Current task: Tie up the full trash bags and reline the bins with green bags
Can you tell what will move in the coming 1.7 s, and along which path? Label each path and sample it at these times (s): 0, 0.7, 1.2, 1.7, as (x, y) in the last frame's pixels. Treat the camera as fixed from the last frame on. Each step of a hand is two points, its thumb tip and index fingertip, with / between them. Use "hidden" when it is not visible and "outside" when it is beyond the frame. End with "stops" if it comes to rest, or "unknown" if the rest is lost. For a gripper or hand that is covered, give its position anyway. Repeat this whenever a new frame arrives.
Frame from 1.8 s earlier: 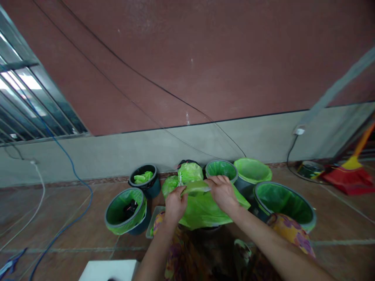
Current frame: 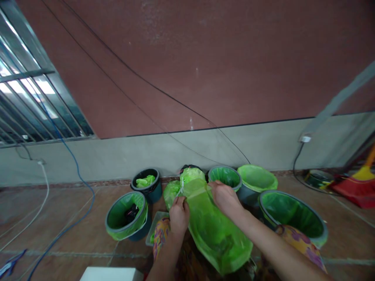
green plastic trash bag: (213, 226) (210, 199) (209, 187) (203, 212)
left hand: (183, 203)/(187, 199) (186, 214)/(189, 212) (165, 199)/(168, 197) (162, 209)/(168, 212)
right hand: (213, 191)/(208, 188) (235, 163)/(230, 161) unknown

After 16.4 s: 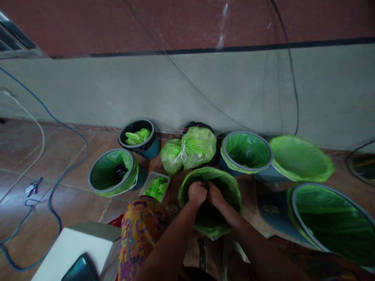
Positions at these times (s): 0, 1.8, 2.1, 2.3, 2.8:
left hand: (201, 188)/(203, 187) (185, 192)/(185, 186) (182, 190)/(184, 188) (184, 192)/(185, 188) (182, 176)/(184, 174)
right hand: (206, 187)/(204, 184) (201, 197)/(194, 185) unknown

